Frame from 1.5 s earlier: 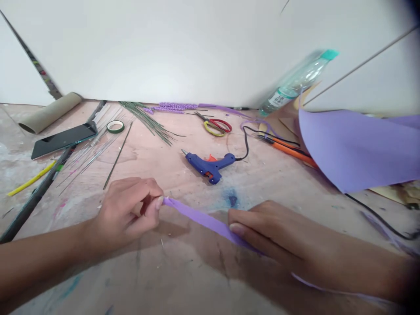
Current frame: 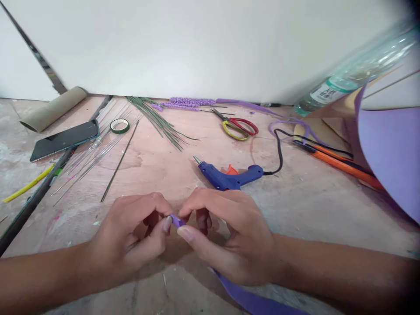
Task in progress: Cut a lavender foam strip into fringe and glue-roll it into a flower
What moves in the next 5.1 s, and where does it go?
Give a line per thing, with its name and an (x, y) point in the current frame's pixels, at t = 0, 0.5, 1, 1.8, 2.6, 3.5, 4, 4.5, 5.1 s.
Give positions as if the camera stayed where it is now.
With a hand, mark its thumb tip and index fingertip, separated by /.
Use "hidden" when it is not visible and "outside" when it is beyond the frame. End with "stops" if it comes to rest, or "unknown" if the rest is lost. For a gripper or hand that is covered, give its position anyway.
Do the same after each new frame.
long lavender foam strip: (243, 296) (234, 304) (239, 307) (239, 307) (245, 304) (246, 308) (284, 304) (271, 304) (276, 307)
left hand: (170, 218)/(172, 232) (170, 223)/(166, 237) (168, 222)/(167, 235) (173, 222)/(172, 234) (172, 224)/(179, 237) (174, 223)/(180, 233) (167, 218)/(172, 223) (173, 222)/(174, 232) (169, 223)/(173, 237)
right hand: (181, 224)/(182, 222) (199, 186)/(209, 208) (219, 149)/(256, 171) (185, 226)/(189, 235) (174, 220)/(195, 249) (176, 224)/(205, 253) (168, 247)/(190, 239) (180, 228)/(192, 247) (185, 231)/(196, 249)

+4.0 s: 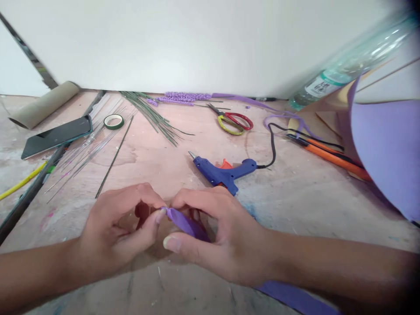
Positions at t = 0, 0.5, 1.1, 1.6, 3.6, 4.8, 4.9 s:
long lavender foam strip: (269, 288) (258, 288) (262, 291) (220, 268) (283, 234) (233, 224) (237, 225)
blue hot glue gun: (223, 174) (223, 174) (223, 174) (223, 174) hidden (235, 190) (234, 183)
left hand: (160, 212)/(165, 216) (167, 215)/(167, 225) (162, 217)/(166, 229) (153, 180)/(156, 190) (162, 203)/(157, 213) (160, 208)/(152, 215) (160, 208)/(153, 215)
right hand: (161, 239)/(183, 232) (173, 221)/(185, 239) (178, 224)/(188, 240) (195, 222)/(204, 227) unknown

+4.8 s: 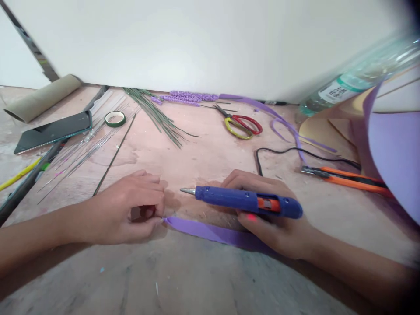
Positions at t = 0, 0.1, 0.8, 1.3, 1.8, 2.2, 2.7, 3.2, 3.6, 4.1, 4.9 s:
long lavender foam strip: (243, 240) (247, 241) (222, 238) (174, 224) (173, 224) (173, 224) (174, 225) (176, 225) (178, 226) (181, 226) (183, 227)
blue hot glue gun: (246, 201) (244, 193) (238, 221) (235, 233) (234, 236) (235, 235) (236, 234) (238, 235) (241, 235) (243, 235) (246, 234)
right hand: (234, 207)/(229, 208) (234, 205)/(233, 207) (228, 226)/(232, 224) (223, 237)/(227, 226) (222, 243)/(226, 227) (223, 243)/(228, 228) (222, 237)/(229, 228) (224, 238)/(230, 228) (225, 236)/(232, 226) (226, 235)/(235, 228) (228, 233)/(243, 229)

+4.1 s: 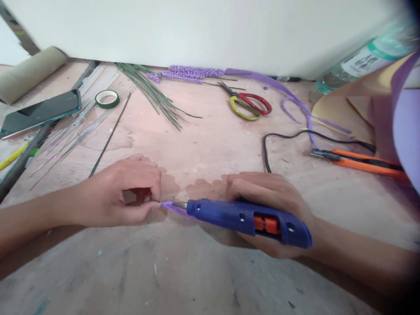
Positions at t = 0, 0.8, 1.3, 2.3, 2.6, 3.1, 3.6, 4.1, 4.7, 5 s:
long lavender foam strip: (180, 211) (182, 212) (181, 211) (224, 221) (212, 208) (220, 212) (218, 219) (215, 220) (215, 221) (218, 225)
blue hot glue gun: (246, 220) (249, 218) (247, 218) (255, 136) stops
left hand: (165, 204)/(151, 209) (162, 201)/(151, 210) (160, 201)/(150, 210) (159, 203)/(159, 213) (161, 203)/(161, 216) (153, 204)/(148, 227) (156, 207)/(156, 224) (182, 229)/(183, 219) (178, 223)/(175, 220) (182, 226)/(162, 229)
right hand: (227, 219)/(237, 212) (229, 217)/(245, 213) (231, 217)/(247, 213) (188, 214)/(186, 174) (171, 224)/(181, 203) (187, 216)/(194, 217) (186, 222)/(193, 225) (186, 219)/(190, 224) (188, 219)/(185, 214) (187, 220)/(189, 222)

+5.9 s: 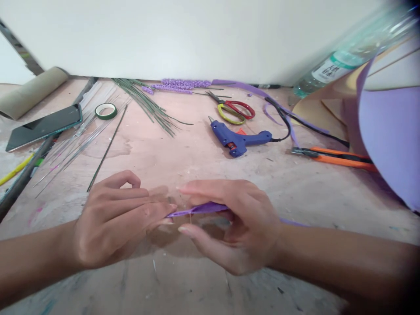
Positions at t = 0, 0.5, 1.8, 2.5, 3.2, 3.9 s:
long lavender foam strip: (213, 207) (209, 214) (208, 227) (248, 218) (215, 218) (211, 214)
left hand: (163, 215)/(166, 217) (162, 218)/(166, 224) (164, 220)/(165, 223) (155, 207)/(159, 215) (161, 213)/(167, 216) (158, 196)/(157, 208)
right hand: (183, 222)/(181, 192) (181, 220)/(182, 216) (180, 217)/(181, 228) (213, 135)/(225, 146) (165, 220)/(171, 218) (186, 173)/(219, 195)

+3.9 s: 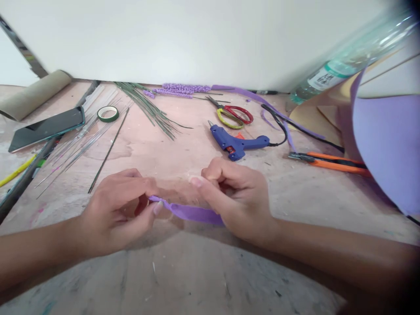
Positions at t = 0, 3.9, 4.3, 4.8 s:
long lavender foam strip: (210, 216) (278, 231) (273, 225) (254, 223)
blue hot glue gun: (235, 144) (235, 144) (237, 147) (199, 146)
left hand: (159, 198)/(158, 210) (162, 214)/(159, 212) (161, 206)/(162, 212) (155, 206)/(157, 213)

